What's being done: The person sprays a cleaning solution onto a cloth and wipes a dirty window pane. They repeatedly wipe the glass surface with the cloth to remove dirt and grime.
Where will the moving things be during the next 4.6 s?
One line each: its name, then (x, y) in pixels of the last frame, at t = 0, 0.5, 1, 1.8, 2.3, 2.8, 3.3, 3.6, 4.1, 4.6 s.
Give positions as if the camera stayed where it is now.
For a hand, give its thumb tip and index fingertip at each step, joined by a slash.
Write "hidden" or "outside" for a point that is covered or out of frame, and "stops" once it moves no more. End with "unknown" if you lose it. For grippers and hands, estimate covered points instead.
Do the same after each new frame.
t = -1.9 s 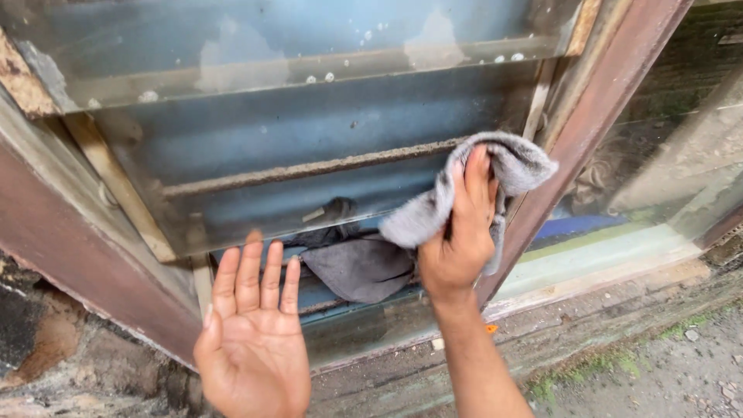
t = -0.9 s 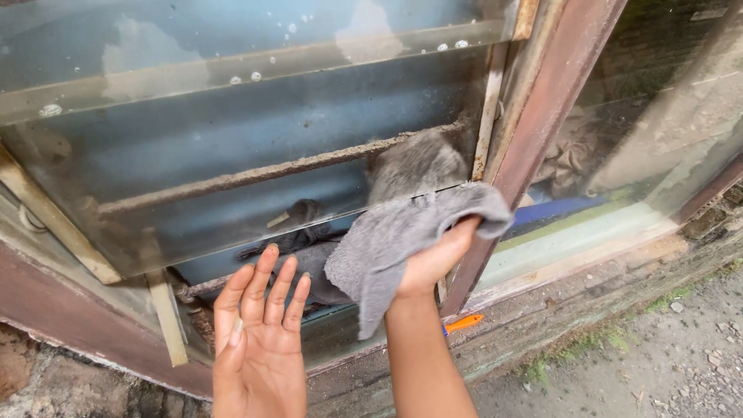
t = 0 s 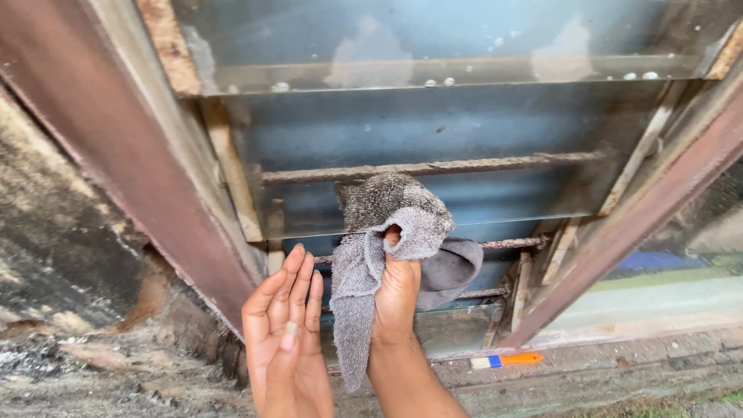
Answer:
light grey cleaning cloth: (383, 232) (313, 248) (291, 255) (380, 191) (646, 151) (581, 80) (500, 28) (407, 39) outside outside
left hand: (293, 321)/(280, 271) (234, 352)/(215, 302) (247, 350)/(222, 302) (243, 338)/(243, 298) (378, 309)/(314, 242) (397, 306)/(330, 239) (393, 315)/(331, 246) (388, 321)/(324, 252) (382, 341)/(327, 268) (384, 347)/(335, 277)
right hand: (394, 228)/(380, 215) (313, 241)/(308, 231) (288, 236)/(286, 221) (342, 221)/(333, 192) (550, 167)/(572, 125) (558, 114)/(566, 84) (512, 87)/(510, 30) (416, 82)/(395, 28) outside outside

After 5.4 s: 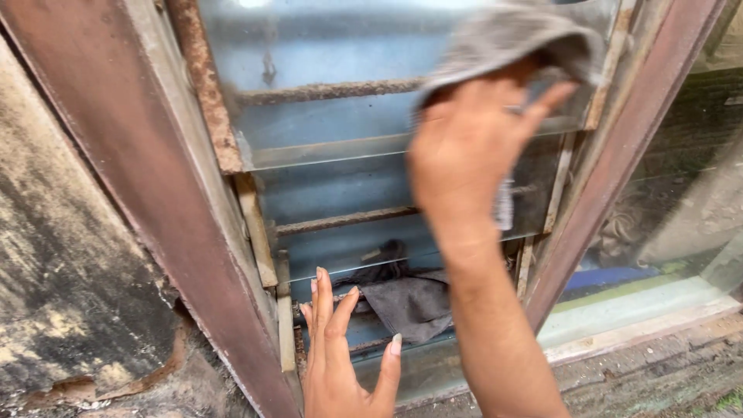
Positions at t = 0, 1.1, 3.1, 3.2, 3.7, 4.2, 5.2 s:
light grey cleaning cloth: (511, 49) (338, 112) (439, 18) (440, 24) (534, 64) (658, 65) hidden
left hand: (391, 341)/(348, 291) (365, 341)/(325, 296) (391, 354)/(348, 304) (393, 352)/(351, 303) (427, 343)/(390, 289) (439, 340)/(402, 287) (433, 341)/(394, 286)
right hand: (446, 105)/(459, 81) (297, 168)/(300, 152) outside outside outside outside unknown

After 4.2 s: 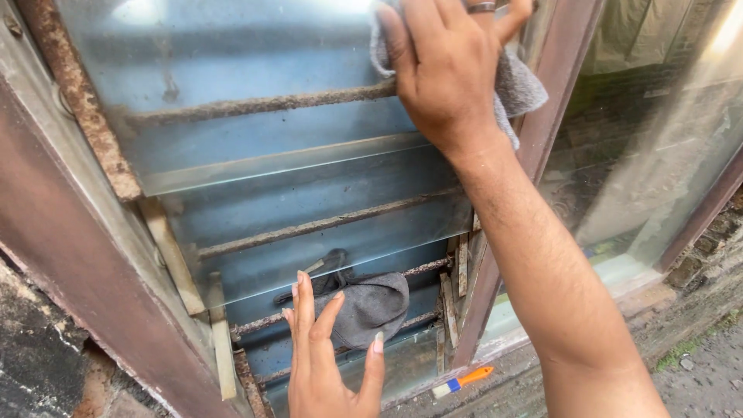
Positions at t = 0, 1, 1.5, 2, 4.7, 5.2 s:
light grey cleaning cloth: (509, 79) hidden hidden (495, 92) hidden hidden
left hand: (375, 340)/(334, 295) (368, 341)/(324, 295) (344, 343)/(294, 301) (344, 348)/(297, 303) (358, 370)/(309, 324) (363, 345)/(316, 301)

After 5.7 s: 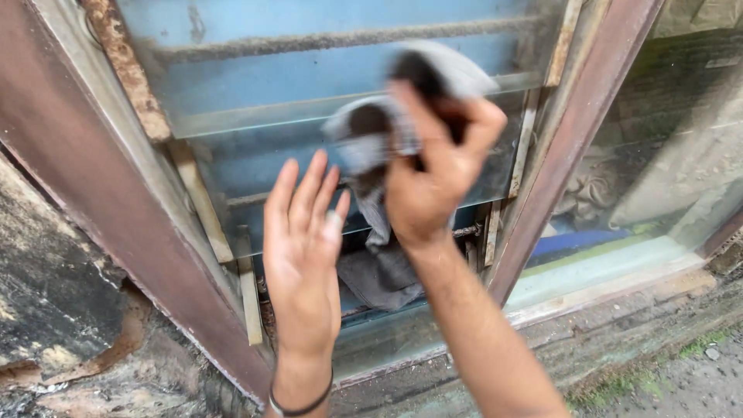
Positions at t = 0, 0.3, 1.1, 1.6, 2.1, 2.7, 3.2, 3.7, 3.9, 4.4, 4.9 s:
light grey cleaning cloth: (392, 122) (466, 174) (479, 147) (467, 153) (398, 147) (249, 170) (251, 176) (239, 178) (268, 173) (463, 178) (462, 210)
left hand: (335, 225)/(298, 167) (334, 164)/(341, 102) (365, 161)/(360, 95) (356, 163)/(351, 94) (296, 189)/(297, 113) (161, 234)/(173, 153) (195, 251)/(184, 193) (231, 269)/(202, 214) (263, 273)/(226, 218) (364, 267)/(343, 216) (424, 226)/(421, 202)
right hand: (388, 120)/(394, 88) (530, 145)/(506, 113) (561, 131)/(521, 92) (562, 116)/(504, 86) (495, 129)/(412, 100) (337, 134)/(240, 116) (294, 123)/(242, 108) (274, 162)/(234, 146) (320, 175)/(288, 141) (534, 168)/(492, 122) (485, 234)/(498, 194)

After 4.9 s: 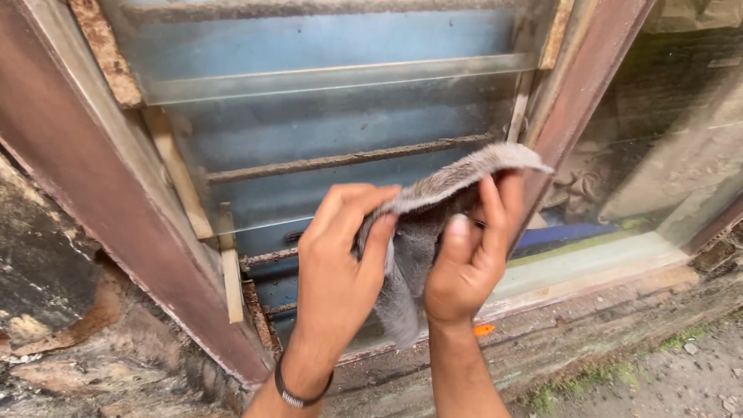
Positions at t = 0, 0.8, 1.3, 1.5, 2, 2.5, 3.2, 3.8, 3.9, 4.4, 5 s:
light grey cleaning cloth: (441, 203) (517, 99) (479, 99) (426, 107) (331, 126) (268, 155) (354, 169) (453, 159) (461, 174) (459, 201) (433, 215)
left hand: (398, 219)/(396, 193) (447, 193)/(454, 164) (402, 218)/(406, 185) (357, 224)/(355, 193) (267, 258)/(248, 219) (208, 277)/(183, 241) (226, 280)/(199, 250) (375, 271)/(355, 242) (386, 272)/(368, 239) (421, 260)/(397, 214) (385, 255)/(359, 211)
right hand: (464, 231)/(480, 188) (435, 102)/(491, 48) (382, 128)/(435, 61) (327, 146)/(376, 70) (228, 172)/(269, 86) (171, 204)/(164, 126) (276, 172)/(287, 111) (448, 144)/(482, 103) (455, 164)/(477, 132) (523, 205)/(471, 172) (506, 209)/(454, 173)

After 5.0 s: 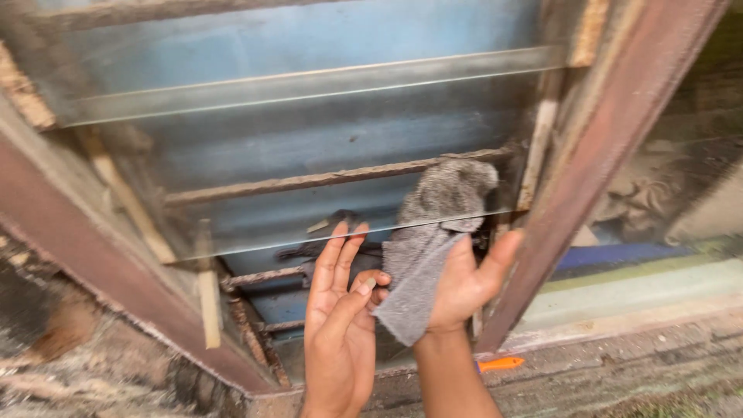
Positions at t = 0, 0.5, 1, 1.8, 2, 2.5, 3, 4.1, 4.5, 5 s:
light grey cleaning cloth: (432, 238) (343, 251) (267, 274) (243, 277) (261, 275) (417, 252) (425, 255) (425, 232) (431, 226) (441, 212)
left hand: (362, 287)/(343, 228) (247, 313)/(243, 247) (168, 346)/(172, 281) (183, 358)/(172, 304) (204, 348)/(193, 298) (337, 302)/(336, 250) (344, 291)/(335, 248) (396, 305)/(383, 271) (395, 272)/(385, 244) (398, 229)/(380, 180)
right hand: (528, 237)/(461, 188) (435, 236)/(351, 202) (298, 262)/(280, 248) (255, 265)/(226, 256) (285, 269)/(254, 247) (487, 248)/(444, 212) (455, 257)/(431, 222) (460, 243)/(434, 190) (459, 228)/(456, 182) (441, 225)/(457, 173)

